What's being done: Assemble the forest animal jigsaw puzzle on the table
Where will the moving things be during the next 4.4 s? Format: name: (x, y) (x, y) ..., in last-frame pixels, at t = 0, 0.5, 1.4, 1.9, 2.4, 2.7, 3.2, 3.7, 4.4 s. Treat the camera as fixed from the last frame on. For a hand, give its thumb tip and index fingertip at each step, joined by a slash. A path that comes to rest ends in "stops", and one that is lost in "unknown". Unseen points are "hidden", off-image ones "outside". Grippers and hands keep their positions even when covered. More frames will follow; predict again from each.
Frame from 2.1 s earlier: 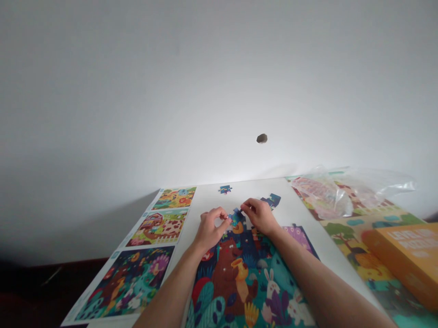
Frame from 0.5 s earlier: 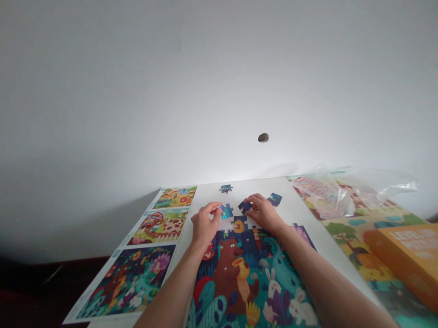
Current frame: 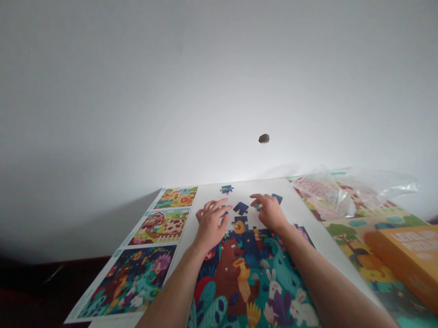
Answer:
blue and purple patterned puzzle piece: (227, 190) (227, 190) (227, 191) (236, 192) (248, 212) (248, 211) (257, 200) stops
dark teal patterned puzzle piece: hidden (258, 206) (258, 206) (258, 206) (258, 206) (258, 206) (258, 206) (258, 207) (245, 216)
left hand: (227, 216)/(232, 208) (244, 233)/(242, 212) (243, 235)/(242, 214) (244, 235)/(241, 214) (242, 234)/(241, 214) (241, 233)/(242, 213) (240, 232)/(242, 214) (241, 233)/(241, 216) (241, 233)/(243, 219)
right hand: (264, 213)/(249, 199) (264, 207)/(261, 204) (230, 195)/(231, 191) (245, 191)/(240, 189) (253, 211)/(249, 209) (253, 215)/(247, 208) (266, 204)/(265, 193) (262, 209)/(260, 197) (251, 221)/(246, 215)

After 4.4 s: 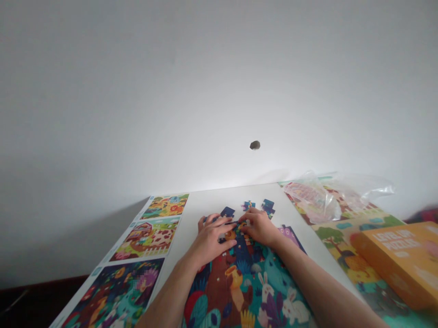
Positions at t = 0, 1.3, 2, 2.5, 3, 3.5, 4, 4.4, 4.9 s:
left hand: (234, 242)/(236, 226) (234, 241)/(237, 229) (234, 241)/(237, 229) (234, 241)/(238, 228) (234, 241)/(238, 232) (234, 241)/(241, 237) (234, 241)/(237, 231) (235, 241)/(236, 238) (235, 241)/(236, 239)

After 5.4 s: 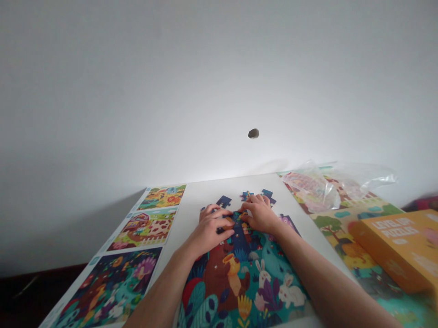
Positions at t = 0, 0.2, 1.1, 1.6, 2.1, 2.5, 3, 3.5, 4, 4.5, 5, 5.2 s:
dark teal patterned puzzle piece: (237, 215) (237, 215) (239, 213) (250, 212) stops
dark blue spotted puzzle piece: (270, 200) (270, 200) (270, 200) (270, 200) (270, 200) (270, 200) (270, 200) (270, 200) (270, 200) (270, 200) (264, 195) (241, 208)
left hand: (232, 231)/(234, 228) (232, 230)/(238, 223) (231, 229)/(239, 216) (231, 229)/(236, 211) (231, 229)/(237, 214) (232, 229)/(238, 215) (232, 229)/(238, 216) (232, 230)/(238, 216) (232, 230)/(238, 218) (231, 230)/(237, 217) (231, 230)/(235, 212) (230, 230)/(234, 208)
right hand: (244, 218)/(240, 212) (245, 213)/(240, 211) (244, 214)/(240, 209) (252, 203)/(250, 207) (254, 206)/(252, 208) (254, 209)/(251, 209) (252, 213)/(251, 209) (255, 203)/(250, 195) (250, 205)/(251, 198) (280, 184)/(277, 183) (266, 194)/(268, 197) (249, 204)/(252, 209)

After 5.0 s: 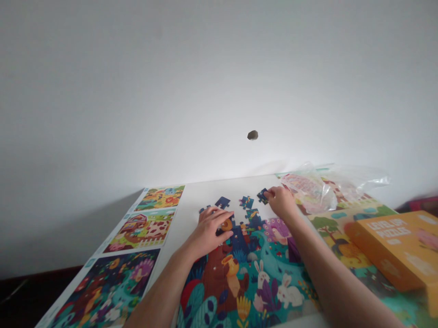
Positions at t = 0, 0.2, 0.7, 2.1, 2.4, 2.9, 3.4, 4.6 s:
blue puzzle edge piece: (204, 210) (204, 210) (204, 210) (204, 210) (204, 210) (207, 211) (231, 213) (236, 213)
dark blue spotted puzzle piece: (263, 196) (240, 209) (239, 213) (254, 201) stops
left hand: (230, 231)/(234, 213) (229, 231)/(233, 210) (230, 232)/(234, 215) (231, 232)/(234, 219) (205, 213)/(208, 200) (206, 214)/(202, 209) (224, 214)/(222, 214) (228, 220)/(231, 212)
right hand: (264, 195)/(266, 198) (248, 205)/(250, 210) (244, 215)/(240, 205) (266, 201)/(270, 191) (266, 196)/(264, 189) (263, 195)/(261, 191) (239, 212)/(238, 212) (243, 205)/(241, 204)

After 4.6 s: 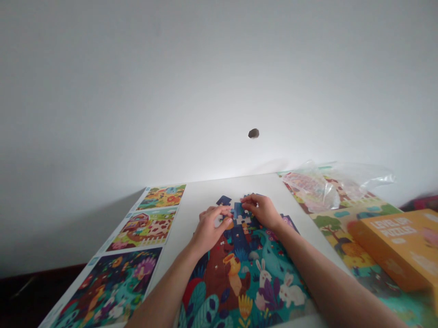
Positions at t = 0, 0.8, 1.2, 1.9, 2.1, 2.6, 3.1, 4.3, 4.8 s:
dark blue puzzle corner piece: (260, 196) (260, 196) (260, 196) hidden hidden hidden hidden (267, 195) (273, 200)
left hand: (230, 218)/(232, 210) (232, 224)/(237, 217) (232, 226)/(239, 221) (234, 230)/(243, 223) (234, 230)/(242, 224) (233, 229)/(242, 224) (229, 223)/(234, 214) (236, 236)/(239, 221) (235, 235)/(239, 220)
right hand: (244, 204)/(242, 203) (244, 210)/(241, 208) (242, 214)/(240, 209) (244, 215)/(241, 209) (246, 215)/(243, 201) (256, 206)/(252, 197) (248, 213)/(244, 211) (270, 197)/(266, 190) (262, 198)/(261, 191)

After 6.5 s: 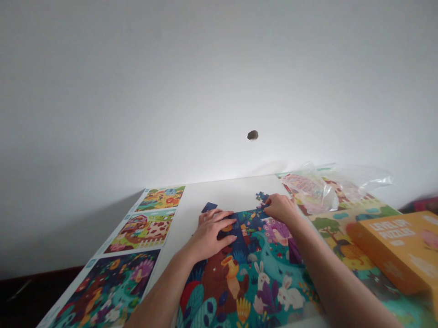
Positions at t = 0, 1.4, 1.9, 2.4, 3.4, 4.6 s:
right hand: (270, 210)/(267, 207) (261, 209)/(260, 207) (261, 204)/(261, 204) (263, 201)/(263, 198) (259, 210)/(257, 205) (257, 226)/(249, 213)

